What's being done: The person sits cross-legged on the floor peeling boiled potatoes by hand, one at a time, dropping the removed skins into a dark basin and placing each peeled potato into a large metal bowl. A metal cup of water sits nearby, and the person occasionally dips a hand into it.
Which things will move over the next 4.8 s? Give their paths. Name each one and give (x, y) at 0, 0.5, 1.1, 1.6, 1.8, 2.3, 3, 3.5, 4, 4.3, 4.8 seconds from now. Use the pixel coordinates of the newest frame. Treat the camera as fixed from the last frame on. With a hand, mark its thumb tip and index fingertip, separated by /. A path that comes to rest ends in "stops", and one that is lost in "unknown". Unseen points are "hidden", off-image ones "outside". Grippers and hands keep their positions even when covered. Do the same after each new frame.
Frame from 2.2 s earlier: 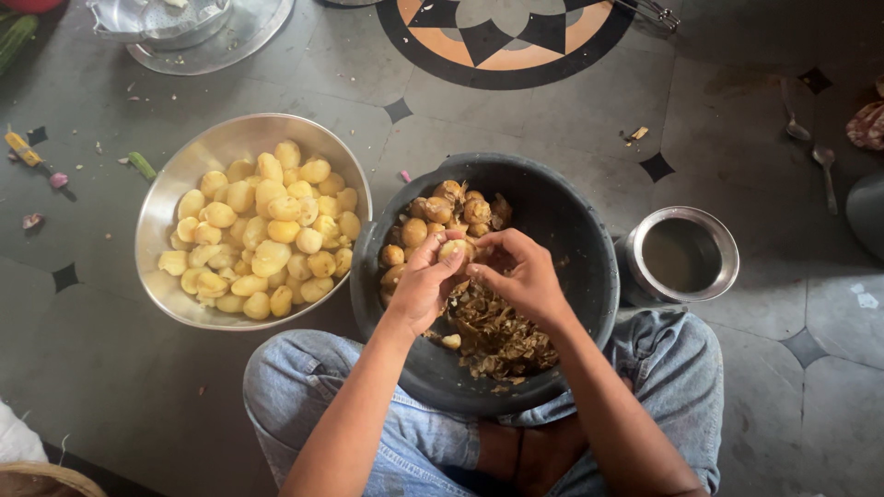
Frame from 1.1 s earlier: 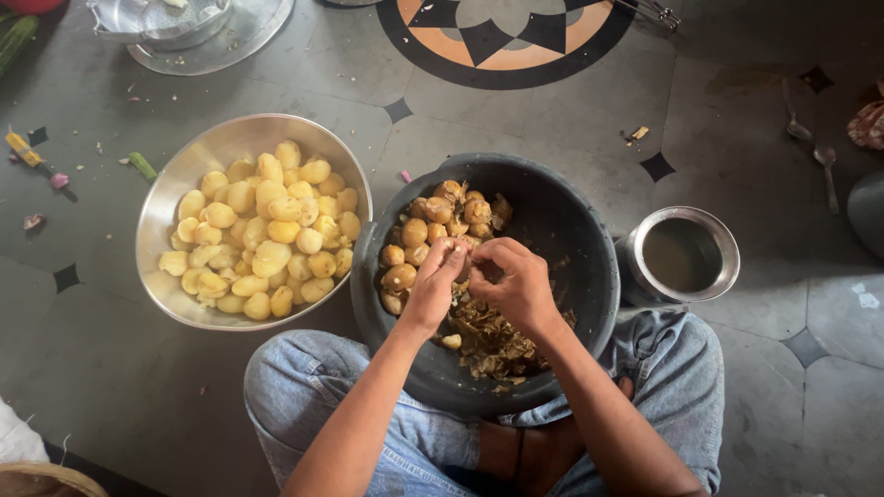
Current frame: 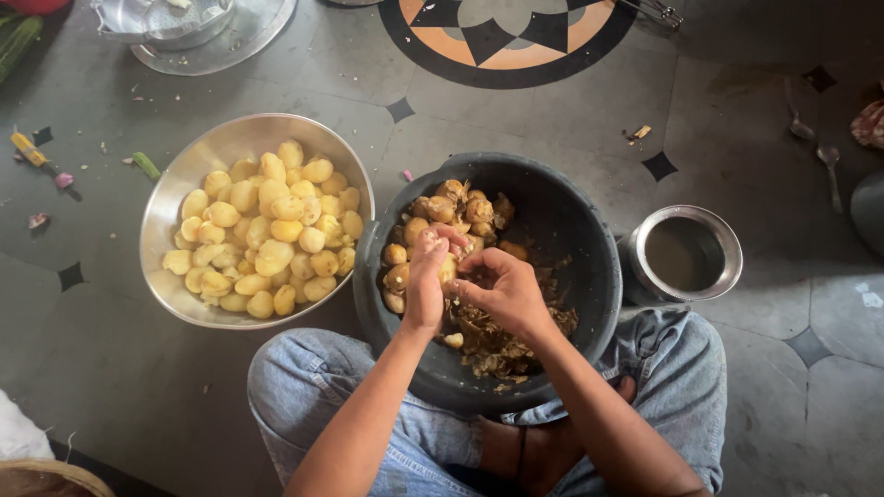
boiled potato: (446, 271) (448, 277) (435, 269) (432, 267) (427, 266) (441, 274) (449, 274) (444, 270) (438, 252) (444, 242) (451, 246)
left hand: (442, 246)/(453, 235) (438, 242)/(453, 237) (407, 227)/(434, 236) (404, 226)/(432, 230) (387, 227)/(427, 229) (399, 237)/(440, 228) (447, 236)/(463, 222) (422, 237)/(445, 208) (424, 228)/(439, 224) (427, 231)/(439, 217) (447, 242)/(452, 229)
right hand: (456, 287)/(464, 273) (466, 280)/(472, 272) (452, 297)/(457, 273) (447, 301)/(449, 289) (459, 291)/(467, 278) (468, 272)/(471, 267) (462, 271)/(462, 263) (476, 267)/(478, 265) (509, 259)/(497, 249) (471, 264)/(475, 263) (458, 278)/(460, 268)

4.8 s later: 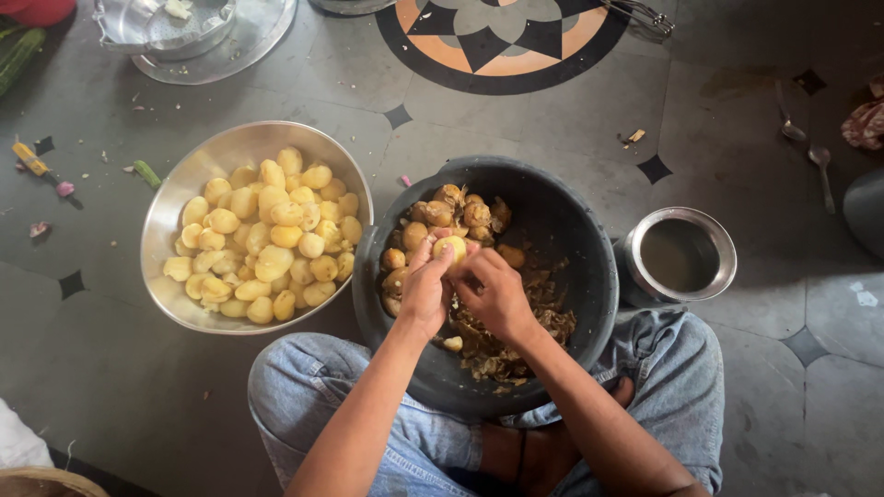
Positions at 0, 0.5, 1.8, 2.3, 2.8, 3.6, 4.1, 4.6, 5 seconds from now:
boiled potato: (449, 250) (428, 239) hidden hidden hidden hidden hidden hidden hidden
left hand: (446, 246)/(450, 233) (401, 223)/(420, 215) (276, 216)/(306, 198) (355, 210)/(375, 203) (453, 219)/(469, 221) (663, 245)/(664, 240) (640, 245)/(637, 243) (570, 211)/(550, 206) (502, 245)/(503, 239)
right hand: (457, 282)/(458, 272) (485, 262)/(489, 247) (616, 229)/(609, 215) (630, 251)/(636, 248) (648, 230)/(656, 227) (510, 281)/(513, 278) (499, 278)/(504, 278) (510, 274)/(510, 273) (516, 282)/(518, 281)

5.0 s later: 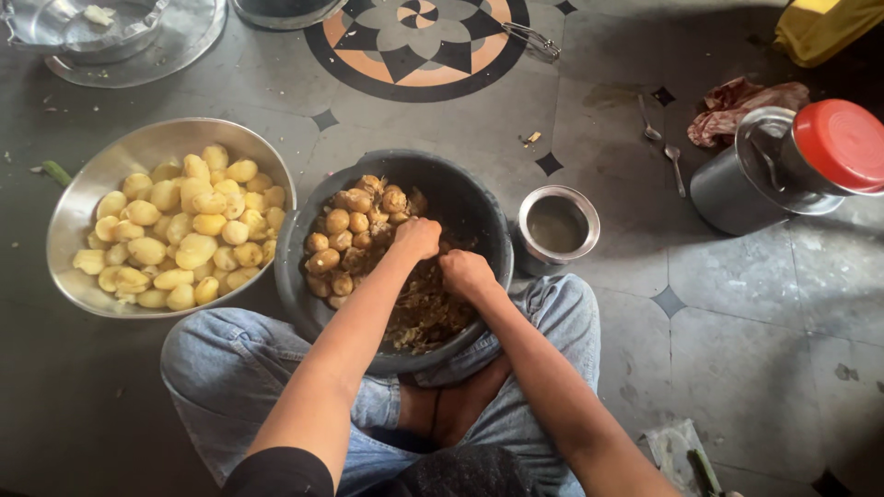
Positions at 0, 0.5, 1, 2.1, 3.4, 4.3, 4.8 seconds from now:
small boiled potato: (422, 225) (418, 217) (398, 246) (411, 252) (403, 253) (413, 257) (412, 252)
left hand: (431, 240)/(433, 236) (426, 228)/(421, 203) (400, 252)/(399, 243) (403, 247)/(415, 240) (412, 257)/(410, 241) (411, 254)/(414, 237) (418, 262)/(422, 244)
right hand: (443, 273)/(446, 272) (447, 237)/(456, 244) (412, 258)/(415, 248) (442, 253)/(440, 245) (427, 266)/(435, 233) (432, 258)/(443, 226) (428, 268)/(437, 237)

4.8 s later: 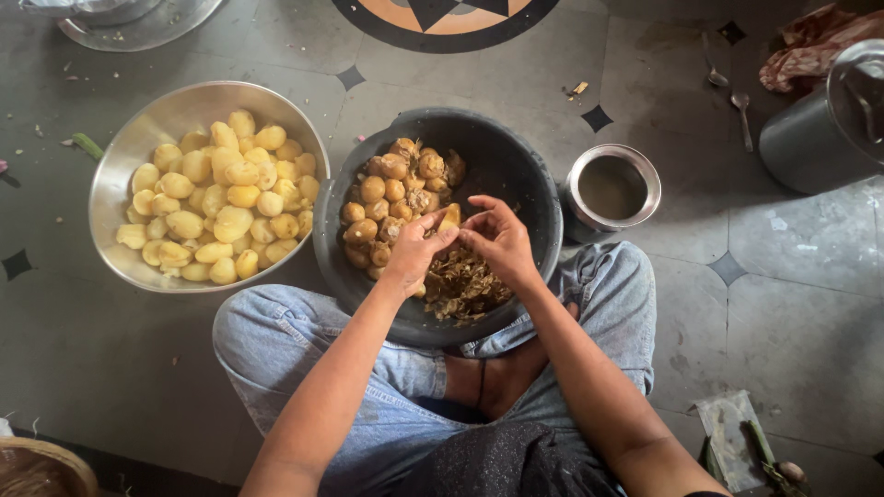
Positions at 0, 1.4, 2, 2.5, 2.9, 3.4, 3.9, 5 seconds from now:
small boiled potato: (449, 221) (453, 217) (458, 228) (451, 228) (455, 238) (452, 235) (433, 233) (428, 232)
left hand: (454, 230)/(457, 211) (452, 229)/(458, 214) (451, 226)/(460, 214) (451, 238)/(455, 216) (454, 250)/(462, 226) (450, 240)/(459, 223) (443, 236)/(444, 215) (420, 224)/(422, 198)
right hand: (464, 236)/(472, 202) (466, 231)/(473, 198) (505, 213)/(509, 189) (461, 235)/(471, 207) (472, 233)/(475, 208) (482, 225)/(488, 202) (454, 249)/(453, 232) (474, 231)/(478, 217)

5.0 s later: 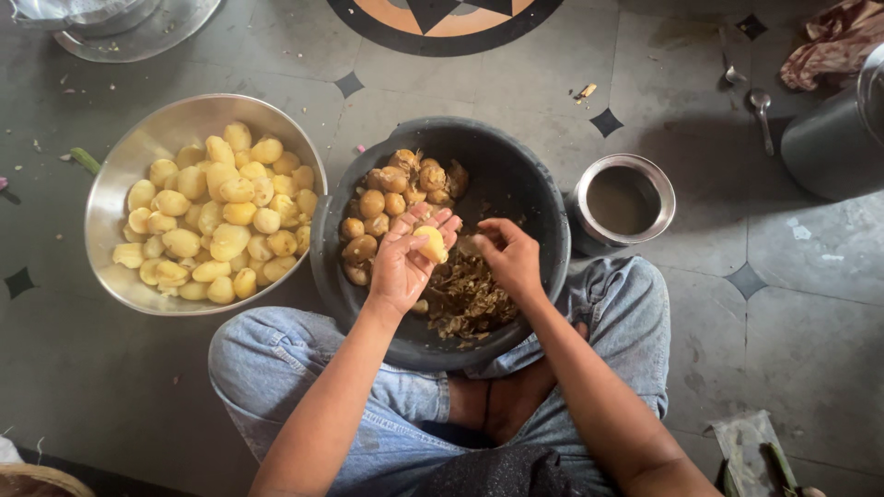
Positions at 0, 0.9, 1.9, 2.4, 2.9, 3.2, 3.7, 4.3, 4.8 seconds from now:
boiled potato: (359, 248) (359, 248) (418, 230) (447, 241) (453, 241) (446, 236) (453, 243) (444, 231) (452, 237)
left hand: (422, 237)/(424, 209) (300, 208)/(275, 200) (423, 233)/(417, 208) (450, 244)/(455, 221) (439, 231)/(455, 214) (439, 228)/(447, 212) (445, 235)/(457, 223) (442, 235)/(438, 210) (454, 248)/(446, 226)
right hand: (478, 240)/(483, 226) (484, 231)/(482, 223) (469, 244)/(469, 230) (462, 253)/(463, 244) (484, 231)/(486, 221) (459, 248)/(463, 231) (467, 254)/(469, 245) (465, 244)/(470, 238) (472, 243)/(476, 237)

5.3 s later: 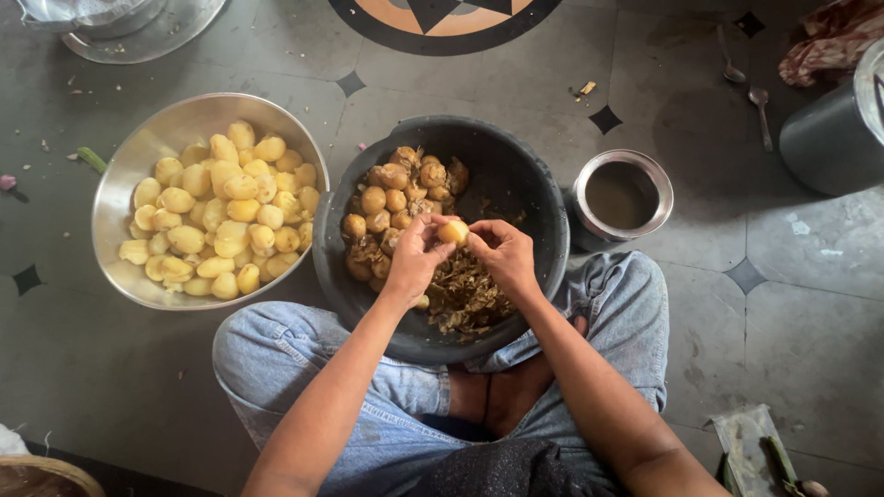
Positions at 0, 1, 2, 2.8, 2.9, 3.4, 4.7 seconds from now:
boiled potato: (453, 233) (447, 228) (448, 248) (441, 250) (444, 253) (445, 255) (427, 230)
left hand: (454, 247)/(447, 225) (453, 236)/(449, 207) (445, 223)/(466, 219) (429, 221)/(454, 225) (434, 224)/(460, 230) (436, 223)/(465, 239) (405, 216)/(423, 209)
right hand: (469, 236)/(471, 230) (470, 239)/(476, 225) (473, 237)/(485, 219) (451, 254)/(455, 236) (454, 252)/(455, 236) (466, 247)/(466, 241) (468, 242)/(474, 240)

